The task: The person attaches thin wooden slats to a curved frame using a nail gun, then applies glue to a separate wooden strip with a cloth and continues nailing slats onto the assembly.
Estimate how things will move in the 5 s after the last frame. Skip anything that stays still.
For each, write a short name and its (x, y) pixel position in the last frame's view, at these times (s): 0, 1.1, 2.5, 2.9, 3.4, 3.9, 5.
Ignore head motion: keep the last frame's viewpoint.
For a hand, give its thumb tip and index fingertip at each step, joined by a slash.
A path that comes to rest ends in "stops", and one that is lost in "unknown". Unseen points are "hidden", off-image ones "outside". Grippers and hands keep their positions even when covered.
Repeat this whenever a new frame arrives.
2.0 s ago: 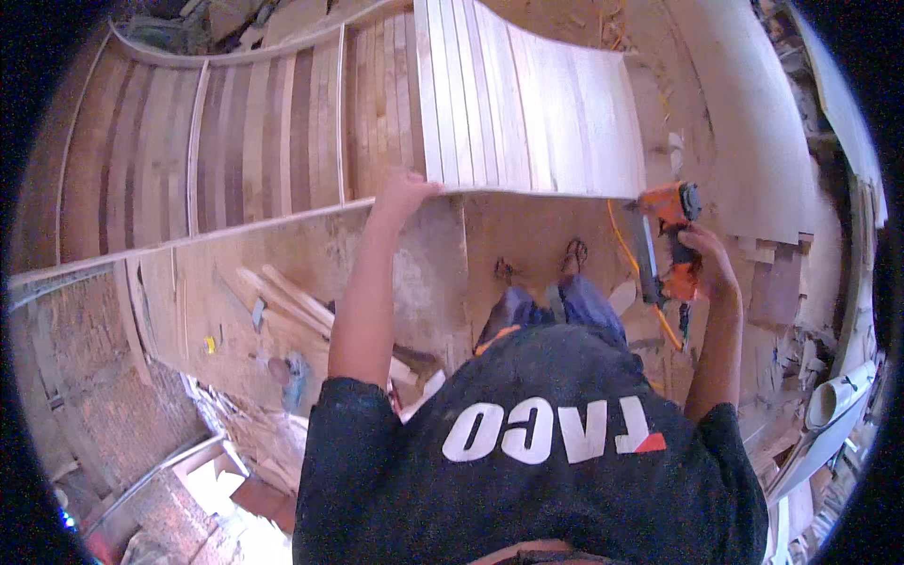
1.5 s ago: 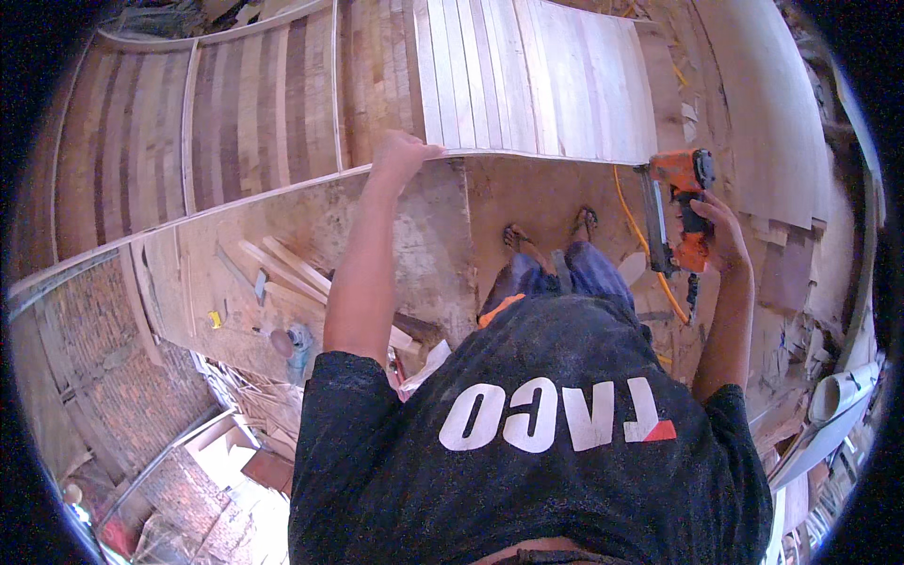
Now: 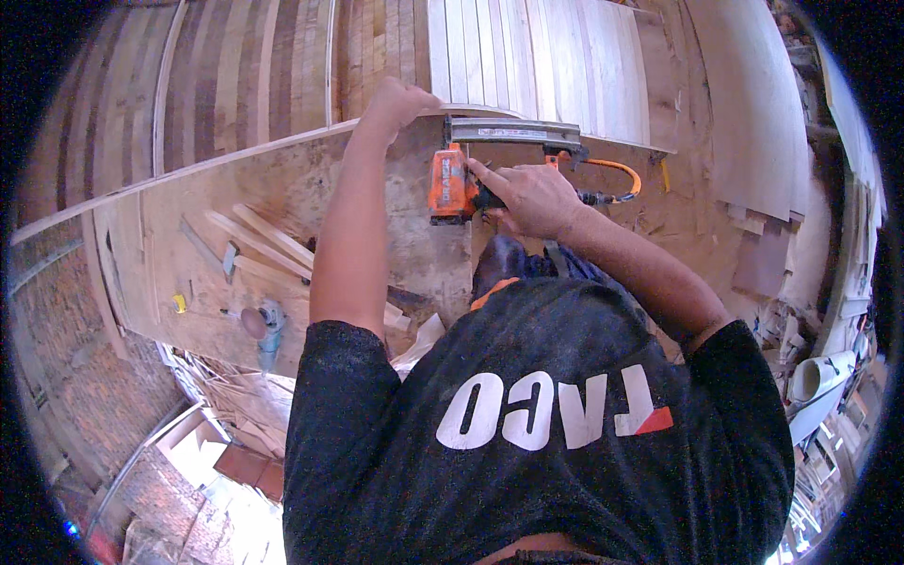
orange pneumatic nail gun: (487, 172) (484, 167) (484, 167) (486, 170) (631, 220) (803, 272) hidden
left hand: (437, 103)/(429, 106) (424, 77)/(430, 88) (429, 69)/(434, 77) (423, 72)/(430, 82) (372, 85)/(371, 78) (592, 147)/(587, 154) (694, 39)/(689, 32)
right hand: (499, 215)/(474, 161) (493, 211)/(475, 159) (493, 209)/(476, 160) (494, 207)/(478, 159) (640, 247)/(642, 204) (797, 277)/(800, 279) unknown

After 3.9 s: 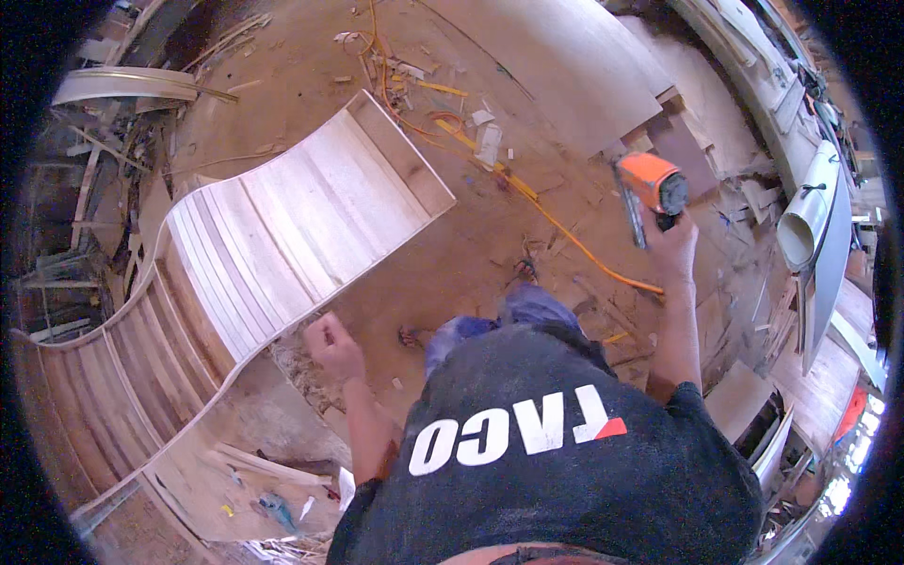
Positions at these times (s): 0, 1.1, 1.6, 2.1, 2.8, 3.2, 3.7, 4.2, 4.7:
orange pneumatic nail gun: (650, 192) outside outside outside (188, 61) (150, 131) (145, 232) (155, 236) (156, 234)
left hand: (325, 318)/(328, 324) (385, 91)/(378, 88) (389, 116)/(381, 121) (286, 121)/(280, 126) (245, 159)/(249, 162) (195, 225)/(193, 234) (201, 245)/(199, 264) (205, 246)/(206, 255) (207, 249)/(209, 261)
right hand: (644, 208)/(656, 201) outside outside outside (186, 63)/(187, 63) (147, 135)/(149, 136) (144, 241)/(148, 231) (157, 243)/(158, 233) (157, 241)/(159, 231)

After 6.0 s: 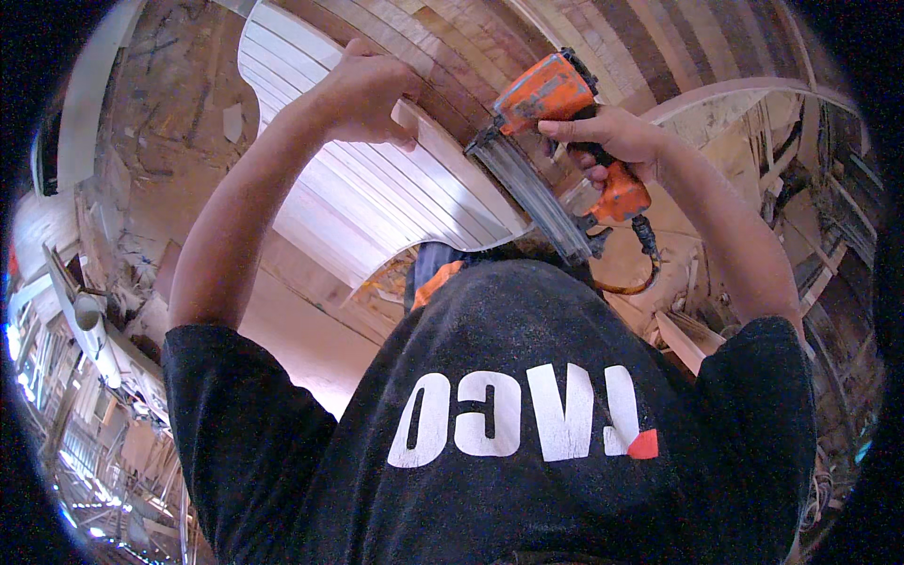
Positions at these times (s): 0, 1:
orange pneumatic nail gun: (554, 144) (525, 92)
left hand: (405, 137)/(414, 105) (377, 123)/(405, 72)
right hand: (542, 129)/(556, 152) (510, 75)/(532, 96)

